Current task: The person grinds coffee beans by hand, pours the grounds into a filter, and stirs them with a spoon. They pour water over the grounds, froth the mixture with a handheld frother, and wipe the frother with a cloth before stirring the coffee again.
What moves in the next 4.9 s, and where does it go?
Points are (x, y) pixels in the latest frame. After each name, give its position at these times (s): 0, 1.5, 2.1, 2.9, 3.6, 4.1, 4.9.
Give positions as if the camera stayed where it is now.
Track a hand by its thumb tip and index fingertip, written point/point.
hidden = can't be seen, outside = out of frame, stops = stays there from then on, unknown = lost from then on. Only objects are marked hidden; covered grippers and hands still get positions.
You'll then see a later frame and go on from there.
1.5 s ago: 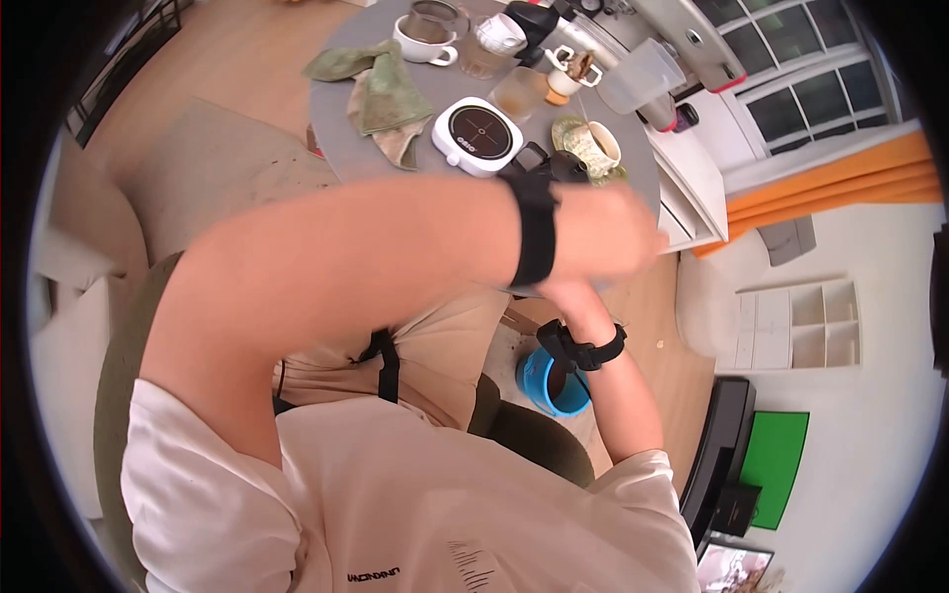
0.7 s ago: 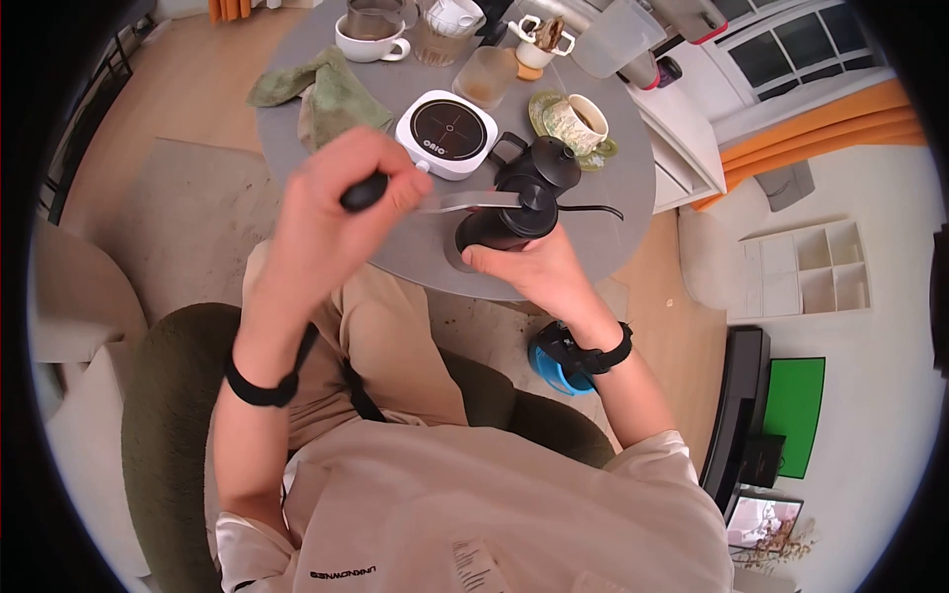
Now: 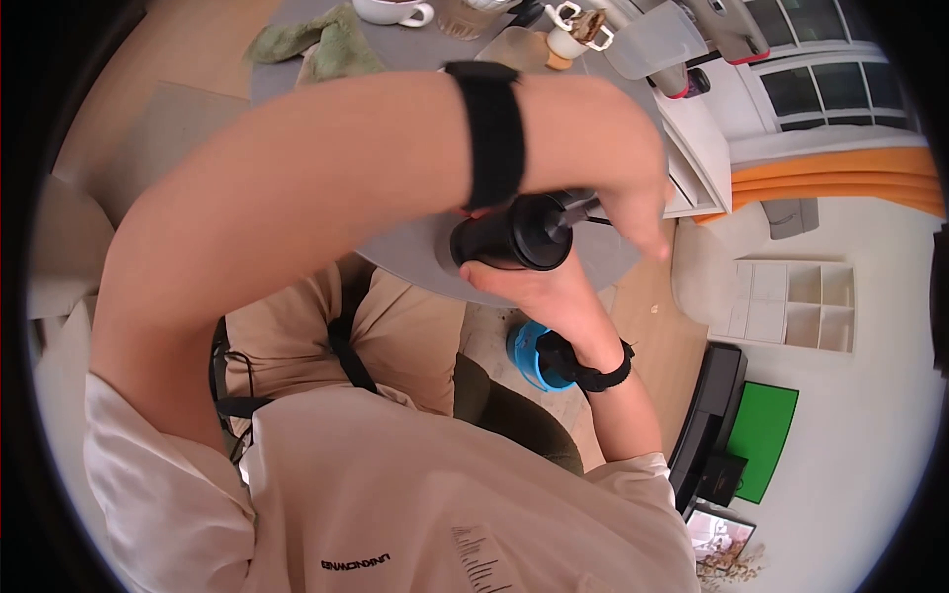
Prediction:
black manual coffee grinder: (516, 234) (518, 236) (533, 246) (529, 246) (520, 254) (555, 252) (526, 253)
left hand: (648, 217)/(623, 195) (617, 159)/(610, 103) (513, 455)/(588, 413) (461, 117)/(507, 79) (647, 270)/(643, 254) (454, 449)/(557, 381) (539, 110)/(568, 99)
right hand: (470, 274)/(479, 227) (472, 281)/(476, 223) (477, 281)/(488, 225) (480, 286)/(484, 224) (483, 282)/(489, 236) (491, 287)/(505, 225) (484, 293)/(487, 236)

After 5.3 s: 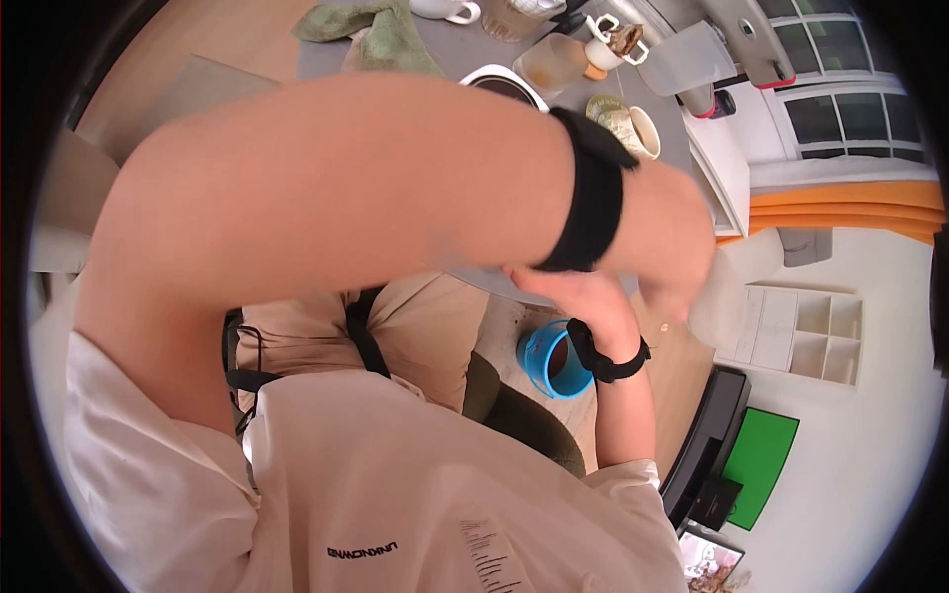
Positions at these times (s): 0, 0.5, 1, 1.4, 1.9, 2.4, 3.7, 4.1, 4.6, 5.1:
black manual coffee grinder: (564, 236) (571, 231) (565, 234) (568, 231) (566, 225) (565, 230) (555, 232) (550, 229) (521, 229) (538, 231)
left hand: (638, 283)/(657, 273) (517, 379)/(557, 344) (568, 297)/(547, 211) (576, 267)/(574, 217) (570, 265)/(576, 213) (562, 271)/(571, 216) (544, 272)/(558, 214) (546, 270)/(556, 216) (541, 262)/(535, 210) (545, 264)/(550, 208)
right hand: (517, 277)/(516, 226) (513, 270)/(522, 218) (511, 269)/(518, 221) (675, 259)/(657, 197) (565, 90)/(528, 69) (661, 318)/(667, 273) (632, 309)/(635, 305) (426, 342)/(454, 348) (551, 94)/(561, 92) (616, 310)/(627, 316)

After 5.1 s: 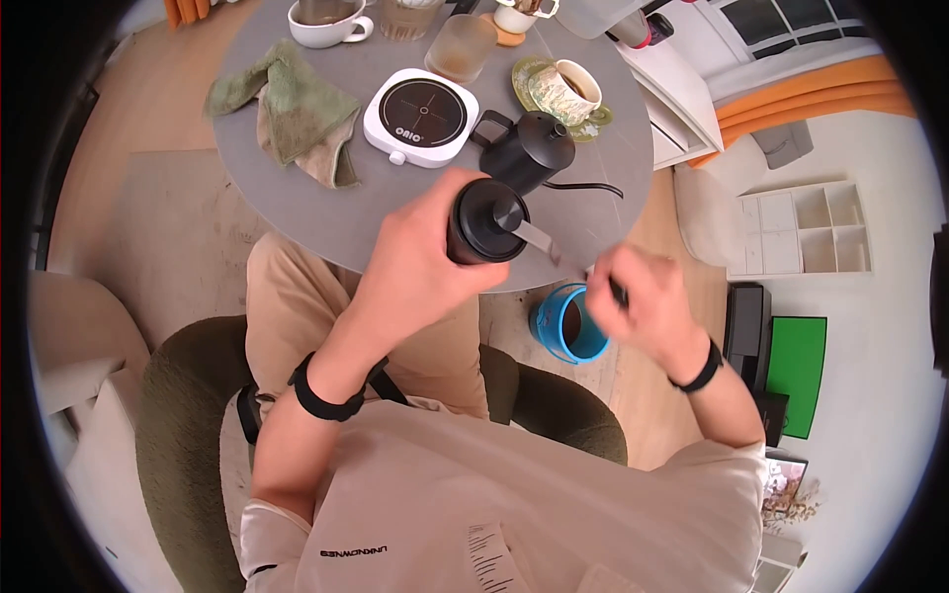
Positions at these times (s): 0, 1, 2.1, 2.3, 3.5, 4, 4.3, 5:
black manual coffee grinder: (485, 224) (457, 231) (467, 247) (456, 225) (469, 218) (464, 220) (454, 223) (480, 247)
left hand: (501, 256)/(488, 198) (481, 260)/(459, 201) (488, 272)/(477, 214) (478, 275)/(466, 211) (488, 249)/(467, 191) (477, 240)/(454, 189) (478, 253)/(454, 189) (491, 253)/(462, 192)
right hand: (591, 277)/(604, 280) (527, 120)/(546, 120) (274, 186)/(317, 124) (362, 355)/(342, 334) (439, 394)/(457, 382) (546, 147)/(566, 145) (546, 346)/(569, 343) (321, 180)/(323, 134)

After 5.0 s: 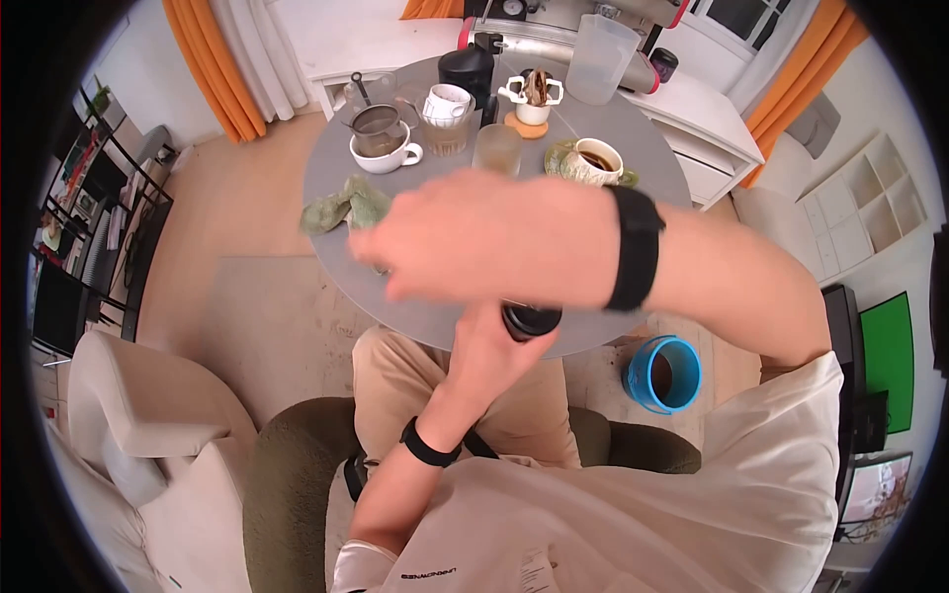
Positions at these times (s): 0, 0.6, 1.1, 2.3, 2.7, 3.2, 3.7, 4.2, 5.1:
black manual coffee grinder: (529, 319) (506, 313) (504, 310) (514, 304) (505, 306) (516, 307) (520, 309) (513, 319) (531, 291)
left hand: (547, 322)/(515, 279) (537, 329)/(492, 295) (537, 329)/(495, 281) (535, 323)/(503, 285) (542, 325)/(479, 269) (545, 324)/(493, 277) (542, 328)/(494, 278) (530, 323)/(491, 283) (546, 317)/(503, 264)
right hand: (409, 288)/(404, 258) (618, 365)/(638, 335) (486, 438)/(487, 427) (583, 442)/(599, 412) (456, 423)/(455, 411) (500, 195)/(498, 181) (645, 396)/(651, 392) (420, 289)/(413, 253) (653, 391)/(648, 375)

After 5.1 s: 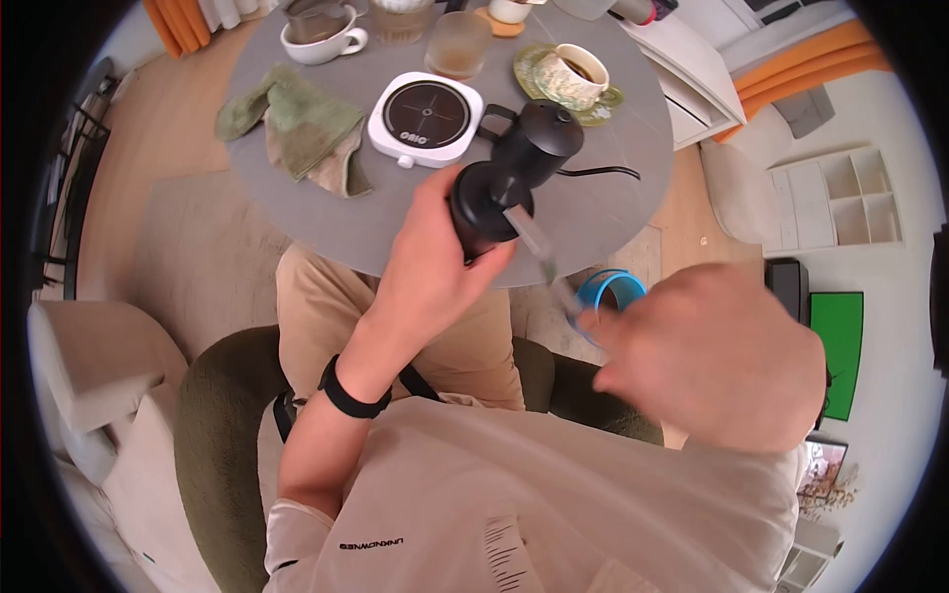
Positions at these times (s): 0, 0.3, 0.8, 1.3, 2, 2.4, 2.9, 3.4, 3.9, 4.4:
black manual coffee grinder: (488, 208) (466, 221) (465, 221) (464, 221) (466, 219) (465, 219) (464, 220) (463, 221) (462, 221) (485, 227)
left hand: (502, 243)/(453, 170) (494, 244)/(432, 180) (479, 257)/(420, 202) (497, 244)/(434, 188) (499, 250)/(443, 190) (495, 242)/(429, 185) (475, 253)/(451, 204) (495, 237)/(420, 191) (493, 242)/(433, 186) (503, 254)/(453, 184)
right hand: (640, 358)/(638, 339) (556, 415)/(545, 395) (391, 314)/(367, 292) (409, 67)/(383, 66) (483, 416)/(472, 403) (438, 480)/(429, 453) (391, 253)/(378, 226) (359, 397)/(344, 387) (420, 91)/(430, 75) (579, 325)/(607, 339)

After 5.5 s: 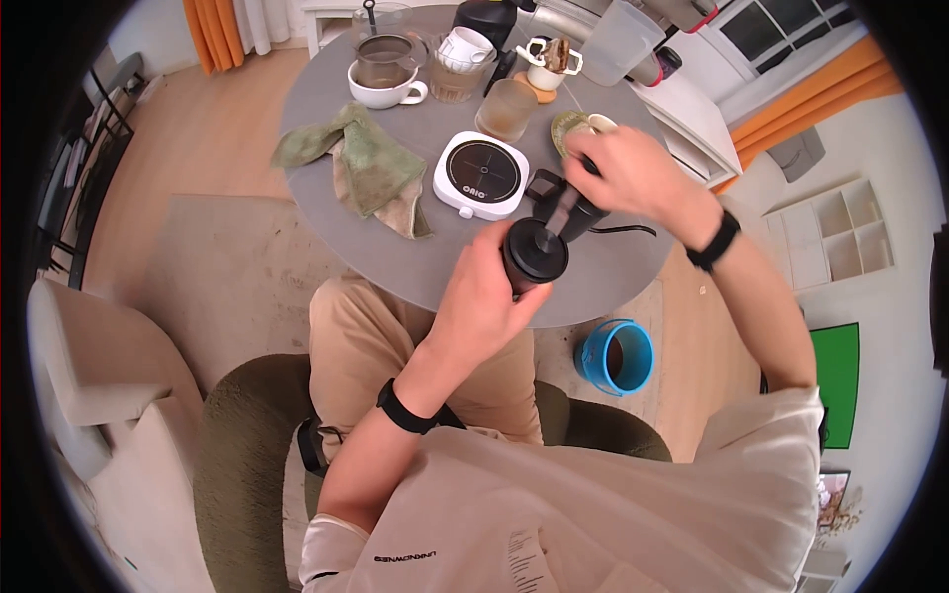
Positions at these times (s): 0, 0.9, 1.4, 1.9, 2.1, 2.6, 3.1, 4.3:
black manual coffee grinder: (532, 255) (522, 253) (530, 270) (514, 266) (508, 262) (516, 265) (523, 268) (502, 264)
left hand: (539, 276)/(503, 220) (537, 277)/(491, 223) (537, 290)/(500, 233) (526, 288)/(489, 231) (526, 278)/(484, 225) (540, 286)/(513, 234) (528, 287)/(500, 228) (523, 289)/(482, 236)
right hand: (573, 163)/(586, 164) (434, 361)/(450, 344) (466, 146)/(494, 145) (621, 282)/(637, 291) (577, 364)/(601, 367) (374, 287)/(396, 272) (556, 168)/(575, 176) (466, 397)/(490, 402)

